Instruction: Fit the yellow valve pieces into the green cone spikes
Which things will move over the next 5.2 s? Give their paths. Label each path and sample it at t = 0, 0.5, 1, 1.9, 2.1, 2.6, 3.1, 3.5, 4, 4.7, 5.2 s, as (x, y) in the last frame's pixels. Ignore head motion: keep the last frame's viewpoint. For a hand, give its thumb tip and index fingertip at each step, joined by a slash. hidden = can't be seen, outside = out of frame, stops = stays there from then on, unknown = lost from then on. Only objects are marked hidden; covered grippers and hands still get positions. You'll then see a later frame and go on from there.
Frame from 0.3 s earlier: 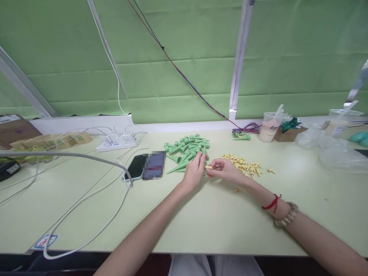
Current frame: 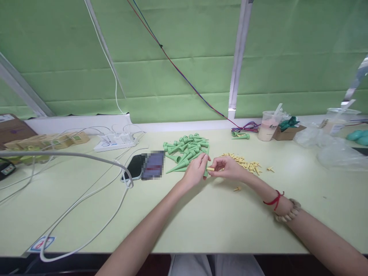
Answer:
green cone spike: (206, 166) (209, 155) (204, 164) (204, 165) (205, 165) (212, 160) (200, 158) (200, 158) (211, 167) (216, 163) (209, 158)
left hand: (208, 157)/(211, 163) (209, 159)/(211, 161) (204, 156)/(206, 162) (204, 155)/(207, 162) (205, 155)/(208, 159) (210, 163)/(212, 161) (203, 156)/(203, 156) (202, 157)/(203, 155) (208, 170)/(209, 168) (213, 168)/(214, 167) (209, 162)/(209, 160)
right hand: (209, 176)/(214, 175) (208, 167)/(208, 173) (206, 170)/(210, 170) (209, 169)/(215, 171) (209, 160)/(209, 167) (208, 170)/(209, 179) (220, 179)/(234, 192) (208, 170)/(208, 172) (206, 178)/(201, 184) (210, 176)/(218, 185) (213, 166)/(209, 170)

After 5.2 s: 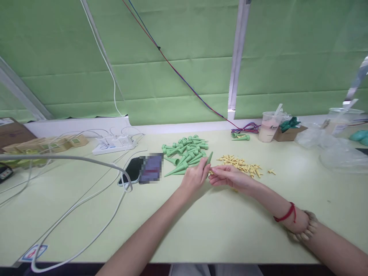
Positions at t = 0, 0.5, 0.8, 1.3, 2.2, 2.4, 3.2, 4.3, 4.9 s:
green cone spike: (209, 160) (214, 161) (207, 167) (209, 168) (208, 172) (208, 171) (208, 168) (216, 163) (211, 161)
left hand: (209, 165)/(209, 162) (215, 169)/(214, 168) (207, 161)/(209, 162) (209, 161)/(211, 169) (207, 161)/(209, 168) (206, 161)/(208, 169) (209, 160)/(215, 169) (214, 168)/(213, 172) (210, 166)/(210, 171)
right hand: (212, 169)/(208, 173) (214, 179)/(222, 174) (211, 177)/(213, 173) (216, 177)/(214, 179) (211, 177)/(216, 179) (211, 172)/(210, 171) (211, 180)/(220, 180) (211, 181)/(216, 181) (211, 174)/(212, 183)

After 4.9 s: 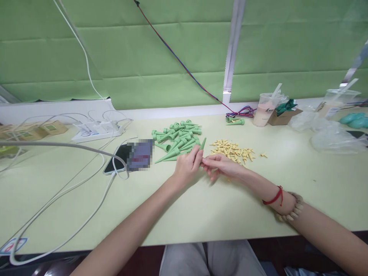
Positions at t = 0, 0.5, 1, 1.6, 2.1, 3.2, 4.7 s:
green cone spike: (202, 147) (203, 153) (194, 154) (198, 158) (200, 147) (194, 143) (198, 147)
yellow valve piece: hidden (207, 163) (198, 156) (202, 156) (203, 158) (200, 155) (200, 159)
yellow valve piece: hidden (225, 189) (218, 188) (228, 188) (238, 187) (242, 175) hidden
left hand: (201, 152)/(201, 157) (203, 149)/(203, 161) (192, 144)/(193, 155) (194, 145)/(197, 152) (199, 151)/(199, 151) (194, 146)/(194, 144) (198, 151)/(198, 146)
right hand: (202, 160)/(203, 169) (201, 169)/(211, 167) (222, 198)/(217, 189) (210, 144)/(208, 150) (201, 157)/(205, 161) (240, 184)/(233, 172) (201, 157)/(199, 161)

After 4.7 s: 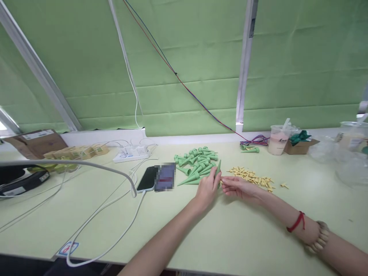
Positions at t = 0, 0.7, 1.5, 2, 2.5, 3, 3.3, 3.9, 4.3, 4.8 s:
green cone spike: (219, 170) (222, 172) (227, 172) (224, 175) (227, 180) (224, 176) (227, 178) (215, 171) (221, 183) (224, 178)
yellow valve piece: (222, 182) (226, 183) (228, 187) (229, 187) (230, 187) (229, 186) (231, 182) hidden hidden hidden
left hand: (220, 174)/(219, 170) (220, 175)/(223, 175) (226, 178)/(225, 176) (222, 177)/(224, 178) (223, 175)/(227, 181) (225, 174)/(222, 182) (231, 171)/(227, 181) (219, 173)/(212, 173) (222, 187)/(212, 174) (224, 182)/(225, 179)
right hand: (222, 180)/(221, 184) (227, 182)/(224, 189) (227, 185)/(229, 195) (225, 182)/(228, 193) (229, 194)/(235, 186) (225, 188)/(228, 188) (226, 186)/(234, 188) (245, 168)/(247, 171) (253, 156)/(249, 149) (249, 155)/(250, 147)

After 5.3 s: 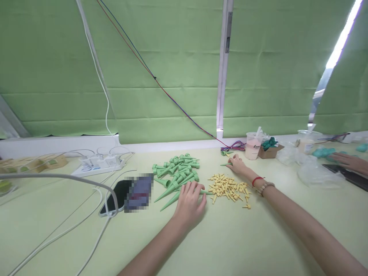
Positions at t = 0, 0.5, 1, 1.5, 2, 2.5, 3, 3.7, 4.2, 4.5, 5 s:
green cone spike: (228, 165) (198, 187) (215, 206) (205, 198) (203, 197) (204, 197) (202, 187) stops
yellow valve piece: hidden (195, 178) (200, 187) (206, 198) (205, 199) (207, 200) (206, 202) (208, 193) stops
left hand: (202, 193)/(205, 192) (198, 187)/(206, 190) (209, 193)/(214, 200) (198, 187)/(203, 189) (200, 186)/(205, 188) (201, 184)/(206, 189) (202, 188)/(205, 189) (207, 187)/(203, 181) (209, 186)/(206, 184) (206, 186)/(203, 183) (205, 186)/(203, 182)
right hand: (227, 164)/(229, 163) (201, 193)/(193, 186) (209, 194)/(216, 220) (206, 199)/(207, 202) (206, 196)/(208, 202) (207, 201)/(209, 202) (207, 200)/(210, 204) (209, 190)/(211, 194) (209, 192)/(212, 205) (209, 193)/(209, 203) (208, 197)/(207, 193)

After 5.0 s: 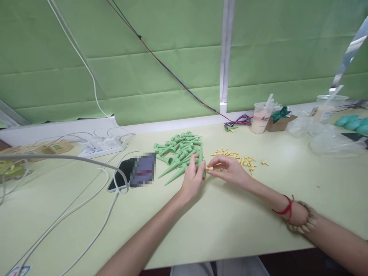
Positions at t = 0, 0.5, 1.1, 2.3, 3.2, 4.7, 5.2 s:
green cone spike: (201, 159) (200, 159) (202, 159) (195, 157) (202, 159) (209, 160) (209, 162)
yellow valve piece: (209, 169) (209, 167) (210, 168) (201, 168) (206, 169) (208, 177) (210, 177)
left hand: (206, 161)/(203, 158) (206, 161)/(203, 157) (206, 162)/(204, 158) (200, 158)/(198, 157) (203, 160)/(204, 158) (209, 166)/(211, 164) (209, 165)/(214, 165)
right hand: (209, 172)/(208, 168) (209, 171)/(206, 163) (210, 171)/(205, 165) (216, 161)/(214, 157) (207, 170)/(210, 174) (207, 176)/(209, 187) (209, 170)/(205, 182)

